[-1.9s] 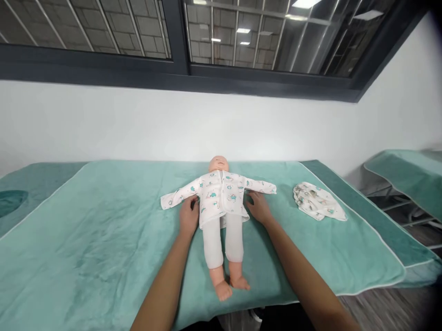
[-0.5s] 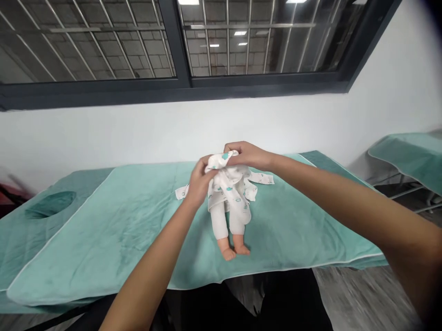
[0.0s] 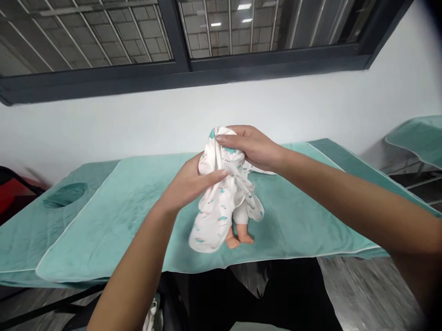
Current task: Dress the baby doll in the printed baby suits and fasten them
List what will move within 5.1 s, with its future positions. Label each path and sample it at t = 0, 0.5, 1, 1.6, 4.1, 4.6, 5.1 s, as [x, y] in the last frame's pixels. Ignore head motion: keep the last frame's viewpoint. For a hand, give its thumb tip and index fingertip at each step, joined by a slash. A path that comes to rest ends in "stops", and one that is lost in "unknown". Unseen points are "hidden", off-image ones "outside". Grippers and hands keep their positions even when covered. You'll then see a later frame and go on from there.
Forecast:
white printed baby pants: [221, 188] [222, 199] [227, 214] [219, 199] [249, 223] [245, 218] [246, 223]
baby doll: [240, 221] [240, 221] [240, 221] [240, 221] [240, 221] [240, 221] [244, 181]
left hand: [225, 173]/[223, 162] [228, 176]/[227, 168] [226, 198]/[223, 194] [214, 185]/[216, 173] [249, 230]/[248, 210] [239, 203]/[239, 203] [245, 214]/[242, 204]
right hand: [218, 141]/[217, 151] [223, 163]/[220, 168] [234, 174]/[227, 180] [225, 184]/[217, 187] unknown

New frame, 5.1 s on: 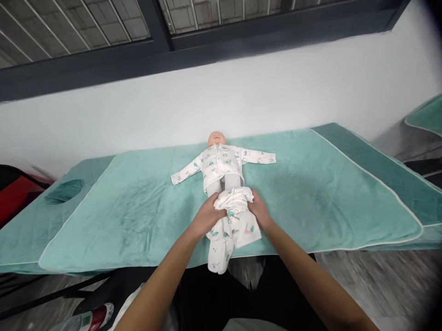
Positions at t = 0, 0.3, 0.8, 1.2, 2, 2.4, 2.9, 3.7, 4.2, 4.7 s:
white printed baby pants: [232, 221] [233, 211] [244, 198] [245, 202] [236, 201] [233, 199] [228, 200] stops
baby doll: [224, 177] [225, 169] [229, 162] [228, 161] [223, 161] [225, 161] [219, 158] stops
left hand: [231, 211]/[230, 200] [228, 198]/[228, 192] [240, 189]/[240, 185] [239, 190]/[232, 178] [231, 179]/[227, 179] [228, 168]/[224, 170] [210, 164]/[211, 165] [213, 175]/[211, 171] [216, 175]/[216, 174] [207, 176]/[206, 177]
right hand: [243, 199]/[242, 194] [242, 187]/[240, 181] unknown

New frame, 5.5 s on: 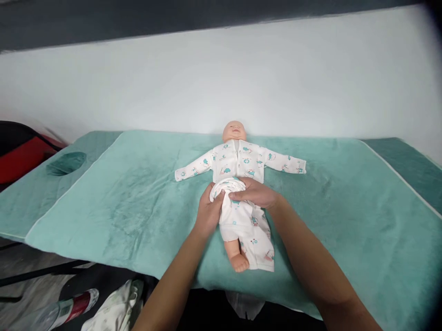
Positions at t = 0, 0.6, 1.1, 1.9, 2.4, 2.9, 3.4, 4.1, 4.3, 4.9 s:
white printed baby pants: [244, 223] [244, 249] [244, 254] [230, 246] [229, 242] [229, 242] [229, 242] [230, 242] [229, 244] [229, 239]
white printed baby top: [238, 162] [238, 162] [238, 162] [238, 162] [238, 168] [235, 164] [239, 169] [221, 167] stops
left hand: [224, 190]/[224, 190] [225, 270]/[224, 253] [232, 284]/[228, 279] [206, 227]/[205, 221] [217, 189]/[218, 179] [189, 176]/[189, 175] [208, 193]/[210, 187] [209, 204]/[207, 203] [206, 200]/[203, 201] [205, 186]/[203, 189]
right hand: [230, 199]/[222, 192] [231, 241]/[231, 226] [232, 248]/[229, 232] [238, 219]/[233, 210] [249, 174]/[250, 178] [258, 166]/[264, 160] [298, 170]/[303, 166] [250, 206]/[251, 204] [248, 221]/[249, 215] [252, 197]/[249, 196]

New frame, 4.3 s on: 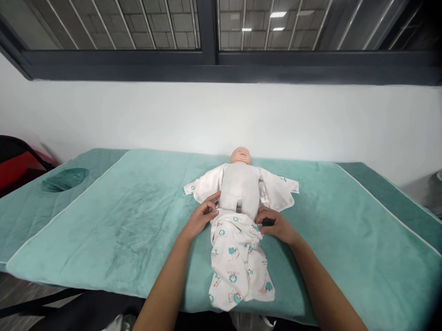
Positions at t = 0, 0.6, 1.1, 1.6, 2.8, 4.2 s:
white printed baby pants: [239, 257] [238, 251] [239, 237] [243, 228] [245, 222] [243, 216]
left hand: [218, 213]/[215, 214] [216, 200]/[213, 203] [222, 185]/[220, 189] [224, 175]/[221, 179] [229, 185]/[224, 185] [222, 166]/[222, 169]
right hand: [257, 231]/[257, 226] [258, 209]/[256, 208] [256, 184]/[256, 185] [254, 172]/[256, 176] [258, 183]/[262, 180] [255, 168]/[254, 173]

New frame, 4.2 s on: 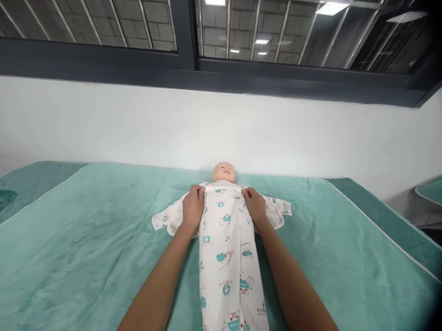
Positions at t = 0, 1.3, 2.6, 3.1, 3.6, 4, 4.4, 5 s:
baby doll: [224, 187] [225, 197] [225, 202] stops
left hand: [203, 189]/[204, 191] [206, 209]/[200, 207] [208, 208]/[207, 206] [205, 206]/[207, 198] [202, 200]/[205, 196] [202, 193]/[207, 190] [201, 192]/[204, 194] [201, 191]/[201, 191]
right hand: [244, 190]/[243, 196] [238, 206]/[239, 204] [237, 208]/[233, 207] unknown

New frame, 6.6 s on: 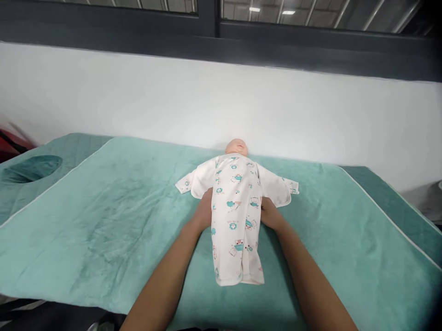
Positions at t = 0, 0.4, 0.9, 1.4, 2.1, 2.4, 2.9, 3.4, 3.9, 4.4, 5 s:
white printed baby pants: [236, 219] [237, 219] [237, 228] [236, 227] [236, 227] [242, 228] [241, 225] [248, 230] [238, 230] stops
baby doll: [237, 184] [237, 184] [237, 188] [237, 188] [233, 193] stops
left hand: [226, 202]/[228, 189] [224, 203]/[224, 205] [214, 216]/[216, 221] [214, 212]/[210, 219] [199, 253]/[197, 270] [224, 290]/[220, 272] [225, 293]/[229, 284] [230, 266]/[236, 245] [232, 176]/[231, 172] [232, 167]/[226, 169] [223, 165]/[221, 166]
right hand: [248, 206]/[241, 206] [246, 206]/[239, 198] [247, 216]/[241, 213] [256, 210]/[258, 219] [264, 198]/[263, 208] [267, 192]/[271, 206] [262, 195]/[263, 207] unknown

